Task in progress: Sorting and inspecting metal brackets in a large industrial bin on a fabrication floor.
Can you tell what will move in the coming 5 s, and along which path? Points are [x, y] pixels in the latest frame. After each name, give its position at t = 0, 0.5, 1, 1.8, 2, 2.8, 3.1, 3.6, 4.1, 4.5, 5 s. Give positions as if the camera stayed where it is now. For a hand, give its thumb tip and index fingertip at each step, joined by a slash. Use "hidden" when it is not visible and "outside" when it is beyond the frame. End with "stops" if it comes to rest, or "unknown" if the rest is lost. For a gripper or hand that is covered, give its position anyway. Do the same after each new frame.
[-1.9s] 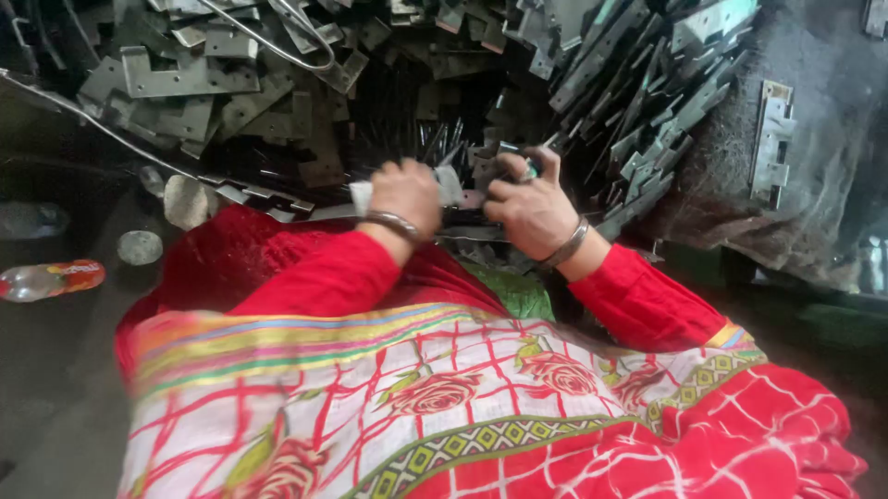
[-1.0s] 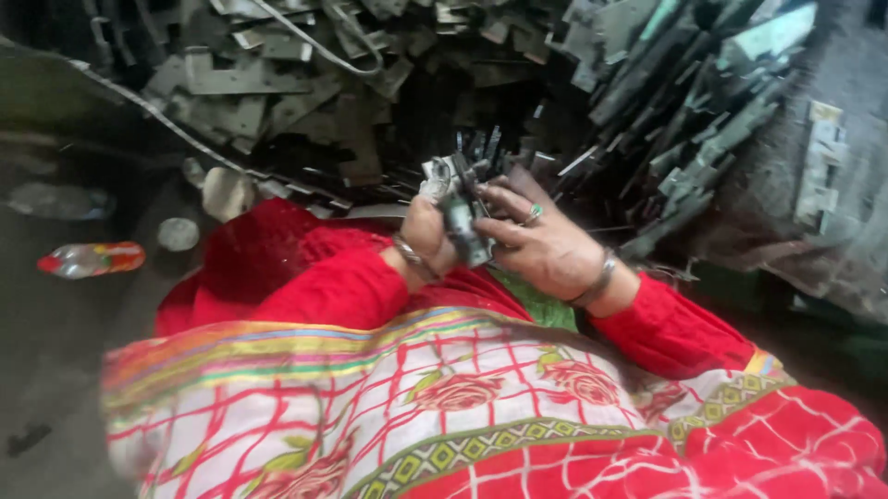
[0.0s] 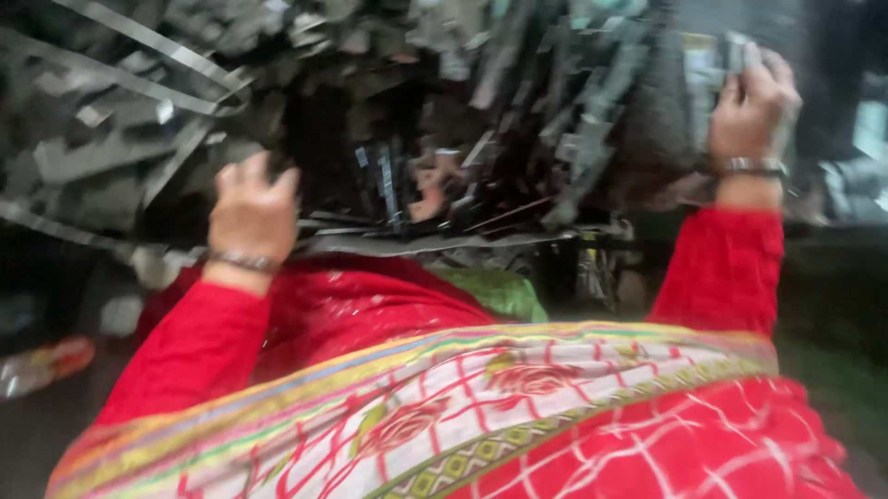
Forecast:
notched steel hinge plate: [735, 67] [686, 119] [686, 119] [686, 119] hidden hidden hidden hidden hidden hidden hidden
notched steel hinge plate: [735, 67] [686, 119] [686, 119] [686, 119] hidden hidden hidden hidden hidden hidden hidden
notched steel hinge plate: [253, 158] [213, 181] [377, 217] [223, 200] [343, 209] [733, 65] [734, 78] [734, 78] hidden hidden hidden
notched steel hinge plate: hidden hidden [419, 156] [421, 180] [379, 158] [733, 65] [734, 78] [734, 78] hidden hidden hidden
notched steel hinge plate: hidden hidden hidden hidden hidden hidden [281, 177] [261, 198] [151, 196] [289, 210] [272, 206]
notched steel hinge plate: hidden hidden hidden hidden hidden hidden hidden hidden [449, 130] [378, 179] [378, 179]
left hand: [288, 203]/[292, 175] [215, 157]/[206, 133] [389, 225]/[362, 218] [254, 193]/[231, 186] [313, 179]/[337, 168] [282, 218]/[278, 166] [278, 167]/[280, 160] [259, 192]/[248, 164] [205, 224]/[194, 139] [304, 212]/[307, 208] [290, 209]/[292, 204]
right hand: [742, 80]/[748, 48] [413, 193]/[394, 156] [435, 167]/[434, 158] [425, 169]/[391, 133] [401, 177]/[375, 149] [706, 95]/[730, 46] [645, 105]/[666, 62] [443, 232]/[441, 229] [443, 147]/[455, 128] [415, 201]/[385, 162] [384, 233]/[367, 196]

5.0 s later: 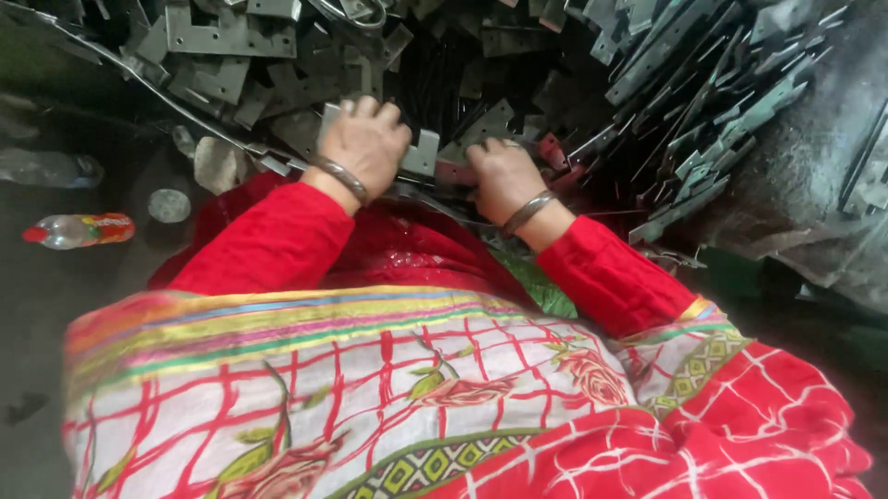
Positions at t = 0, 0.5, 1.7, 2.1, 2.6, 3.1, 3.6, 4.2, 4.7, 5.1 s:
notched steel hinge plate: [382, 139] [348, 108] outside outside outside hidden hidden hidden hidden hidden
notched steel hinge plate: [479, 136] [479, 136] [479, 136] [479, 136] [475, 148] [484, 135] [604, 155] [577, 157] [574, 171] [499, 153]
copper-tinted hinge plate: [465, 171] [544, 127] outside outside outside hidden hidden hidden hidden hidden
notched steel hinge plate: hidden hidden hidden [356, 125] [397, 57] [340, 85] [346, 90] [420, 57] [471, 129] [465, 163]
left hand: [393, 147]/[395, 143] [340, 60]/[369, 77] [345, 159]/[372, 118] [343, 137]/[353, 124] [375, 66]/[376, 48] [318, 93]/[318, 72] [327, 79]/[331, 78] [439, 90]/[439, 38] [449, 155]/[461, 136] [461, 132]/[490, 122]
right hand: [472, 199]/[470, 156] [548, 149]/[560, 103] outside [832, 152]/[866, 116] [467, 188]/[459, 173] [503, 161]/[493, 136] [633, 110]/[590, 114] [579, 164]/[561, 133] [572, 165]/[572, 134] [511, 172]/[515, 104]

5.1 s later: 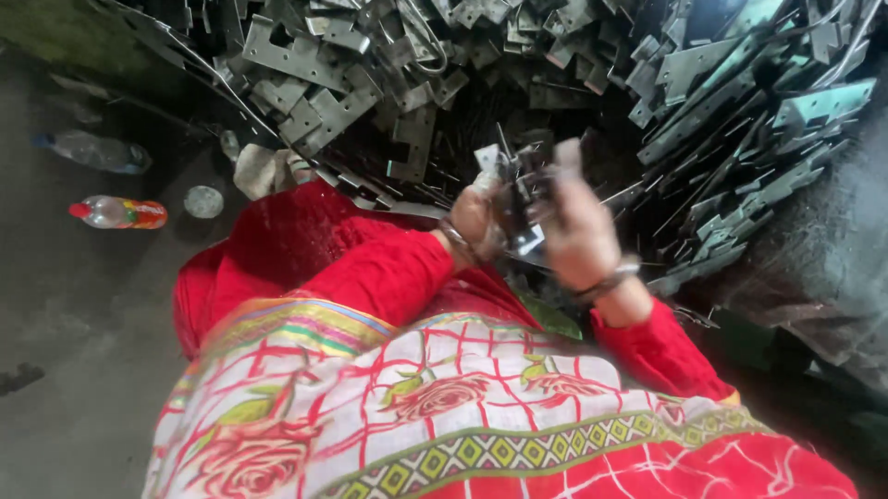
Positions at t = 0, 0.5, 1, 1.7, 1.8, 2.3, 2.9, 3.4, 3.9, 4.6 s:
notched steel hinge plate: [538, 187] [713, 178] outside outside outside outside hidden hidden hidden hidden
notched steel hinge plate: [505, 191] [722, 179] outside outside outside outside hidden hidden hidden hidden
notched steel hinge plate: hidden hidden [443, 118] [454, 104] [504, 152] [495, 156] [488, 182] [523, 169] [704, 207] outside
notched steel hinge plate: hidden hidden hidden hidden hidden [640, 192] [517, 168] [525, 184] [704, 207] outside
left hand: [503, 163]/[531, 158] [431, 190]/[428, 153] [438, 142]/[443, 133] [446, 124]/[444, 107] [494, 154]/[513, 106] [466, 177]/[483, 162] [479, 139]/[528, 147] [541, 164]/[547, 165] [447, 152]/[427, 88] [477, 113]/[477, 83]
right hand: [546, 207]/[560, 145] [725, 222]/[724, 181] [878, 250]/outside [570, 230]/[571, 227] [573, 229]/[571, 225] [655, 214]/[654, 175] [549, 227]/[525, 199] [515, 235]/[515, 197] [712, 239]/[717, 207] [632, 215]/[627, 180]

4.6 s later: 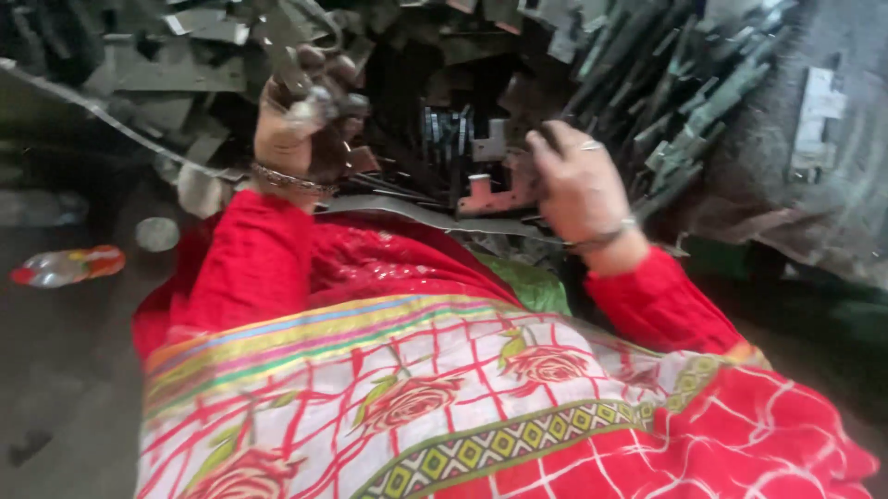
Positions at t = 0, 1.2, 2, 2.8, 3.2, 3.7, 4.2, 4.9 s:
notched steel hinge plate: [305, 83] [328, 128] outside [831, 119] [831, 119] [831, 119] hidden hidden
notched steel hinge plate: hidden [487, 158] outside [831, 119] [831, 119] [831, 119] hidden hidden
notched steel hinge plate: hidden hidden hidden [262, 99] [408, 167] [400, 151] [373, 150] [722, 63]
copper-tinted hinge plate: [497, 194] [497, 194] [497, 194] [481, 195] [497, 182] [578, 155] [465, 115] [716, 66]
left hand: [357, 98]/[350, 64] [341, 124]/[346, 117] [322, 209]/[324, 183] [339, 115]/[336, 108] [403, 173]/[396, 161] [381, 147]/[392, 135] [358, 118]/[387, 112] [325, 103]/[322, 67]
right hand: [551, 170]/[537, 135] [534, 116]/[519, 107] [812, 103]/[877, 57] [492, 210]/[472, 178] [499, 201]/[490, 194] [608, 116]/[592, 99] [471, 152]/[456, 104] [724, 98]/[738, 43]

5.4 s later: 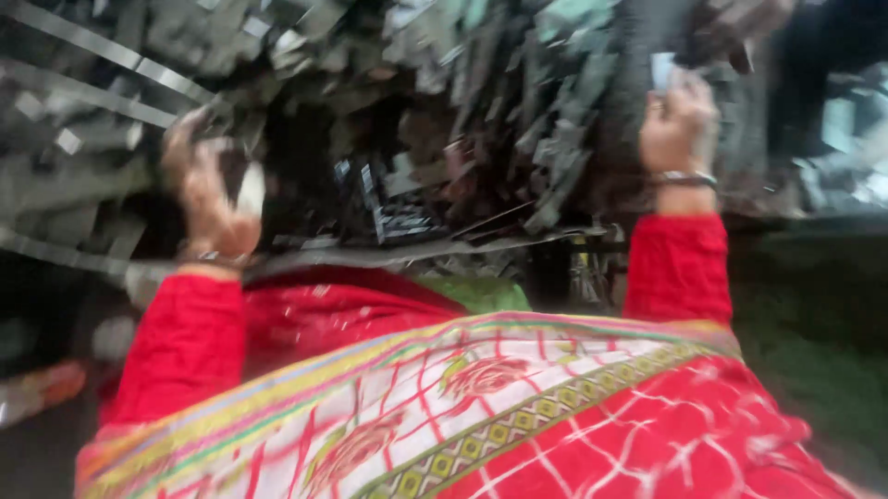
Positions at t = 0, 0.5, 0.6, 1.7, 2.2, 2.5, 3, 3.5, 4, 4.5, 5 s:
notched steel hinge plate: [666, 76] [619, 111] [619, 111] [619, 111] hidden hidden hidden hidden hidden hidden hidden
copper-tinted hinge plate: [666, 76] [619, 111] [619, 111] [619, 111] hidden hidden hidden hidden hidden hidden hidden
notched steel hinge plate: [222, 159] [231, 181] [288, 187] [192, 234] [629, 52] [692, 60] [627, 101] [627, 101] [627, 101] [627, 101] hidden
notched steel hinge plate: hidden hidden hidden [199, 234] [629, 52] [692, 60] [627, 101] [627, 101] [627, 101] [627, 101] hidden
notched steel hinge plate: hidden hidden hidden hidden hidden [200, 165] [104, 201] [337, 200] [332, 210] [221, 219] [266, 229]
notched steel hinge plate: hidden hidden hidden hidden hidden hidden hidden hidden hidden [345, 115] [243, 258]
notched steel hinge plate: hidden hidden hidden hidden hidden hidden hidden [39, 207] [39, 207] [39, 207] [79, 195]
left hand: [253, 170]/[233, 149] [281, 166]/[279, 160] [317, 180]/[307, 169] [354, 210]/[325, 166] [259, 234]/[243, 189] [226, 187]/[221, 181] [94, 172]/[121, 157] [342, 209]/[337, 158] [350, 210]/[338, 154] [274, 209]/[279, 184] [306, 207]/[329, 198]
right hand: [652, 98]/[662, 66] [407, 180]/[381, 151] [403, 173]/[386, 153] [361, 223]/[328, 183] [617, 104]/[640, 48] [685, 99]/[702, 49] [511, 164]/[537, 150] [471, 170]/[492, 121] [455, 95]/[438, 38] [387, 109]/[382, 96] [327, 244]/[290, 216]

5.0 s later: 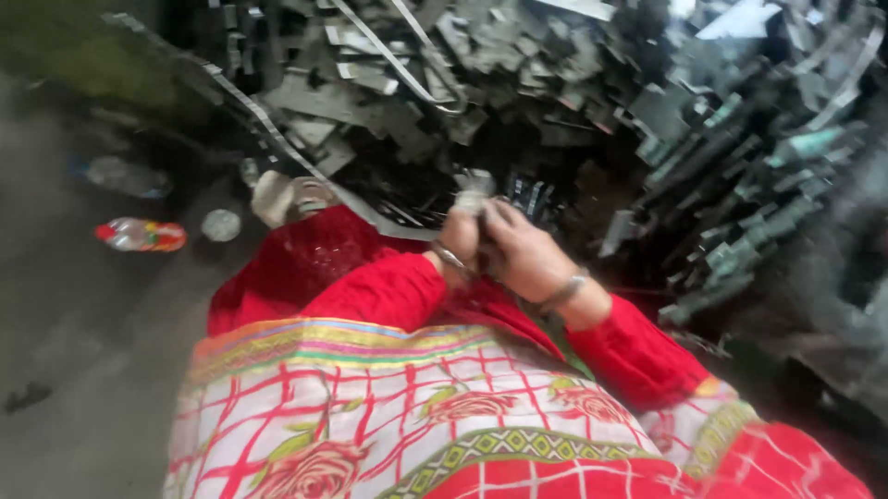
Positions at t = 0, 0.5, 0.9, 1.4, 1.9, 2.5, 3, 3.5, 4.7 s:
notched steel hinge plate: [475, 197] [869, 212] outside [883, 262] [883, 262] [883, 262] hidden hidden hidden
notched steel hinge plate: [486, 215] [869, 212] outside [883, 262] [883, 262] [883, 262] hidden hidden hidden
notched steel hinge plate: [378, 98] [374, 98] [372, 99] [410, 147] [497, 196] [462, 197] [477, 215] [485, 191] hidden
notched steel hinge plate: hidden hidden hidden [669, 85] [561, 225] [632, 228] [608, 196] [621, 203] [790, 249]
left hand: [483, 193]/[502, 196] [369, 120]/[315, 93] [363, 114]/[326, 78] [378, 137]/[373, 118] [490, 202]/[496, 192] [474, 213]/[473, 210] [468, 226]/[472, 221] [458, 199]/[466, 195] [455, 214]/[491, 170]
right hand: [500, 234]/[489, 196] [825, 242]/[863, 203] [861, 271]/outside [633, 131]/[659, 76] [584, 253]/[559, 226] [681, 251]/[652, 245] [624, 235]/[639, 203] [624, 244]/[638, 203] [791, 227]/[791, 233]

